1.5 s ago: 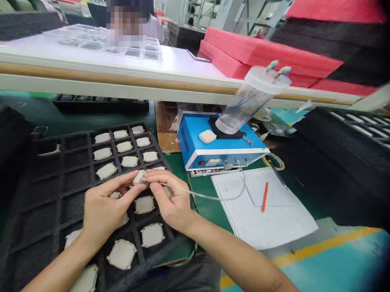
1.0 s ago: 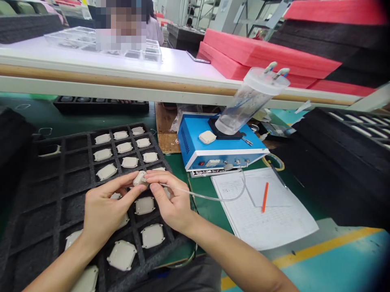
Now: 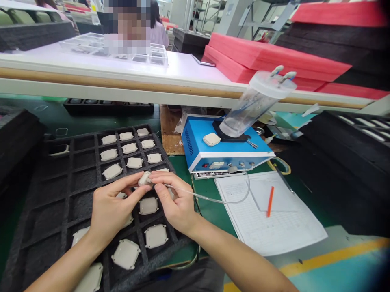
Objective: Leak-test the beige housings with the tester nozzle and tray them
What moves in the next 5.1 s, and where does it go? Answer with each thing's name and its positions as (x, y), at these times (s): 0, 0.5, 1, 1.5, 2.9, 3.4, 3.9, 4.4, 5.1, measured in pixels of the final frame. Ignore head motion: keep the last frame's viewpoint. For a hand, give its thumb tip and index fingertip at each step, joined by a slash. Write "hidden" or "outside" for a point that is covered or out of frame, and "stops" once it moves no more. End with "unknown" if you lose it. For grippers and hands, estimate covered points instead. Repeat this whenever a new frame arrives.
beige housing: (145, 178) (143, 178) (130, 175) (84, 205) stops
tester nozzle with clear tube: (154, 182) (154, 182) (155, 183) (153, 189) (154, 181) (155, 181) (156, 181) (155, 178) (157, 175)
left hand: (147, 185)/(144, 173) (147, 184)/(143, 174) (123, 178)/(130, 171) (68, 189)/(85, 176) (143, 184)/(137, 176) (146, 187)/(139, 180) (147, 189)/(140, 180) (147, 187)/(139, 178) (149, 185)/(138, 176)

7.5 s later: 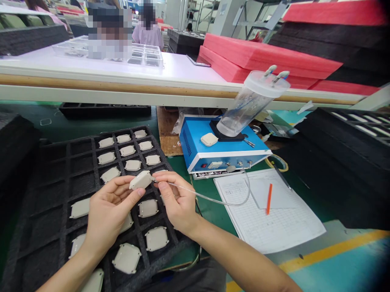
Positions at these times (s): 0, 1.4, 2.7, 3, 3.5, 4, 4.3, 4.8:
beige housing: (141, 180) (84, 184) stops
tester nozzle with clear tube: (155, 178) (151, 200) (158, 184) (153, 183) stops
left hand: (148, 189)/(137, 179) outside/(23, 211) (148, 184)/(147, 182) (145, 185)/(143, 181) (142, 187)/(140, 179) (144, 189)/(140, 179) stops
right hand: (161, 184)/(154, 181) (156, 197)/(155, 193) (164, 186)/(157, 185) stops

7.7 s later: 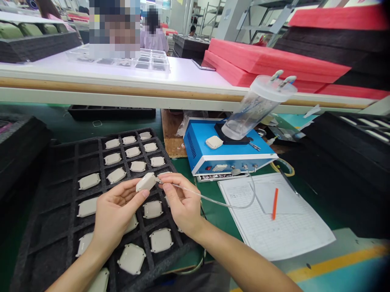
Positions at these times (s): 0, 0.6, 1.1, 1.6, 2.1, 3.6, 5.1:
beige housing: (146, 182) (147, 183) (146, 182) (146, 182) (146, 182) (146, 182) (92, 169)
tester nozzle with clear tube: (160, 181) (160, 181) (159, 181) (159, 180) (160, 180) (159, 181) (160, 197)
right hand: (166, 184)/(159, 182) (166, 186)/(159, 184) (166, 184)/(159, 184) (166, 184)/(159, 184) (166, 185)/(159, 183) (166, 185)/(159, 183) (167, 195)/(163, 190)

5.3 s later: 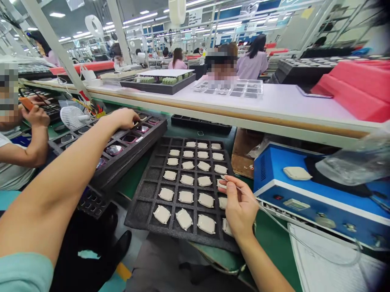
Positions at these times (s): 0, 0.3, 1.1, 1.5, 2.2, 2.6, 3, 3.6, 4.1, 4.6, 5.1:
beige housing: hidden (144, 114) (219, 171) stops
tester nozzle with clear tube: (222, 182) (223, 180) (226, 173) (226, 174) (226, 174) (226, 174) (227, 173) stops
left hand: (140, 122)/(142, 119) (143, 112)/(145, 107) (221, 173)/(221, 167) stops

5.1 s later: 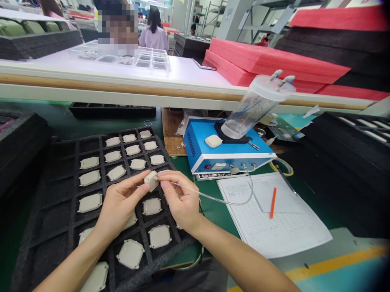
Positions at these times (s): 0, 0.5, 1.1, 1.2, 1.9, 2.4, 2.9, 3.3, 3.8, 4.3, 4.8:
beige housing: (151, 181) (151, 181) (142, 176) (110, 150) (89, 151) stops
beige housing: hidden hidden hidden hidden hidden hidden (144, 183) (151, 181) stops
tester nozzle with clear tube: (158, 178) (158, 179) (158, 182) (156, 184) (157, 195) (156, 194) (161, 189) (160, 182) stops
left hand: (155, 184)/(152, 172) (155, 183)/(152, 172) (135, 171)/(141, 162) (110, 148)/(114, 146) (74, 147)/(70, 143) outside (149, 183)/(151, 175) (156, 187)/(153, 174) stops
right hand: (164, 181)/(158, 181) (164, 181)/(158, 181) (164, 187)/(158, 186) (162, 190)/(157, 188) (158, 197)/(159, 191) (158, 196)/(157, 191) (172, 185)/(165, 185) (168, 186)/(161, 184) (168, 187)/(161, 184) (168, 186)/(161, 184) (167, 183)/(160, 182)

